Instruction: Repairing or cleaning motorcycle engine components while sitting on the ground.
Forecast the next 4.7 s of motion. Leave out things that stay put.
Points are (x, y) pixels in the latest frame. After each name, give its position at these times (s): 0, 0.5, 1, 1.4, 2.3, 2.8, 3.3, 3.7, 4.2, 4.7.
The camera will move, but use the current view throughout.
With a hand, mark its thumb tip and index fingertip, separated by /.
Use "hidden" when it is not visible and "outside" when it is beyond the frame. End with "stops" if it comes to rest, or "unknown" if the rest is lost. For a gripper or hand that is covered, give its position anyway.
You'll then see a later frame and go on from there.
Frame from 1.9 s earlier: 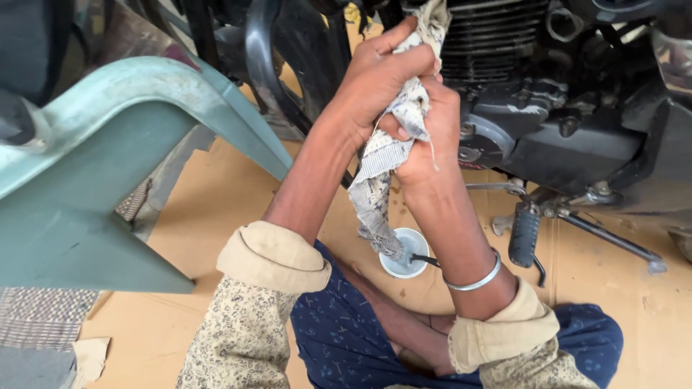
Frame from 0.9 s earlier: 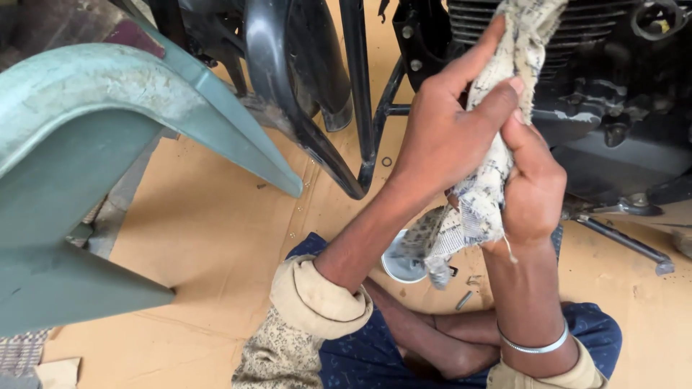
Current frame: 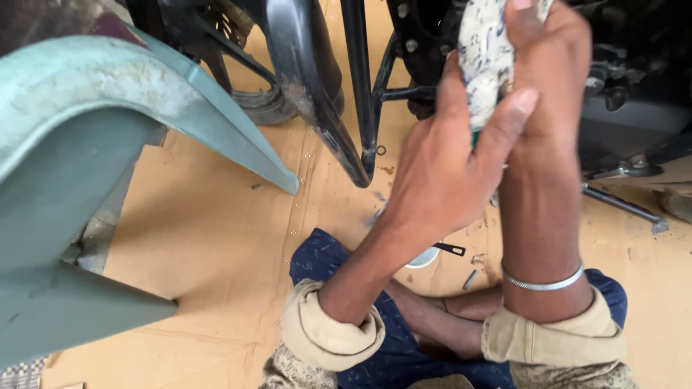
patterned off-white rag: (487, 54) (448, 31) (346, 68) (554, 47) (627, 53) (591, 37) (554, 67) (544, 81) (644, 230) (552, 318)
green-handled screwdriver: hidden hidden hidden hidden (598, 147) (567, 128) (522, 107) (536, 108) (632, 271) hidden
left hand: (530, 84)/(460, 46) (447, 75)/(422, 46) (408, 126)/(366, 108) (514, 150)/(512, 92) (590, 197)/(587, 133) (584, 165)/(545, 102) (553, 122)/(523, 100) (586, 137)/(558, 97) (638, 327)/(577, 238) (450, 341)/(450, 312)
right hand: outside/(495, 25) outside (333, 40)/(327, 48) (561, 54)/(593, 13) (640, 21)/(628, 18) outside (613, 1)/(586, 30) (591, 2)/(573, 36) outside/(689, 124) unknown

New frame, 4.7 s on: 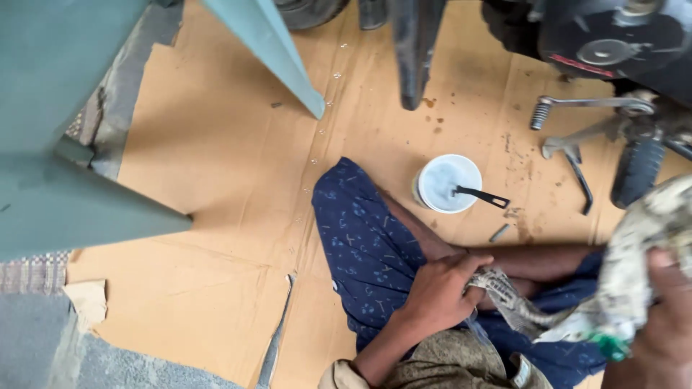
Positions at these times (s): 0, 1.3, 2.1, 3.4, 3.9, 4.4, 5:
patterned off-white rag: (619, 283) (504, 236) (557, 210) (597, 261) (668, 235) outside outside
green-handled screwdriver: hidden (496, 275) (581, 286) (630, 343) (650, 284) hidden hidden
left hand: (485, 292)/(489, 262) (501, 258)/(503, 255) (542, 231)/(534, 220) (619, 320)/(598, 273) (686, 243)/outside outside (536, 281)/(531, 270)

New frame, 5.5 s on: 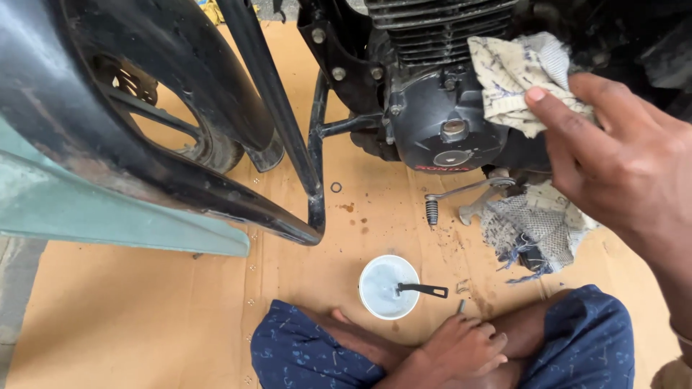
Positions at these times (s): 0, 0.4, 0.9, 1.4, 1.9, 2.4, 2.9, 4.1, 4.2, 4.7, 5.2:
patterned off-white rag: (524, 108) (525, 107) (519, 99) (594, 203) (556, 111) (509, 94) (542, 231) (533, 120) (529, 112) (508, 121) (461, 212)
left hand: (505, 365)/(497, 344) (498, 360)/(503, 331) (509, 368)/(512, 339) (503, 352)/(504, 334) (503, 347)/(496, 338) (500, 349)/(493, 341) (490, 352)/(488, 346) (487, 346)/(481, 339) (488, 347)/(481, 340) (486, 347)/(484, 344) (497, 354)/(493, 350)
right hand: (554, 123)/(532, 93) (560, 119)/(535, 88) (554, 103)/(534, 78) (624, 118)/(585, 75) (609, 133)/(575, 102) (552, 109)/(520, 74) (525, 136)/(505, 112) (557, 147)/(550, 95) (552, 141)/(546, 93) (520, 145)/(526, 99) (475, 181)/(479, 128)

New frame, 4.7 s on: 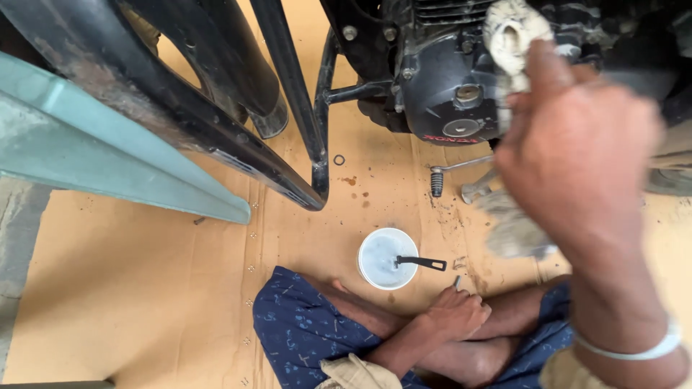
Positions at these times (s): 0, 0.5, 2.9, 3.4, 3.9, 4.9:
patterned off-white rag: (514, 70) (461, 163) (554, 328) (505, 335) (525, 348) (460, 353)
left hand: (477, 319)/(475, 317) (488, 325)/(484, 323) (457, 276)/(471, 275) (379, 282)/(389, 280) (500, 330)/(505, 333) (434, 356)/(430, 335)
right hand: (524, 96)/(532, 47) (477, 130)/(484, 77) unknown

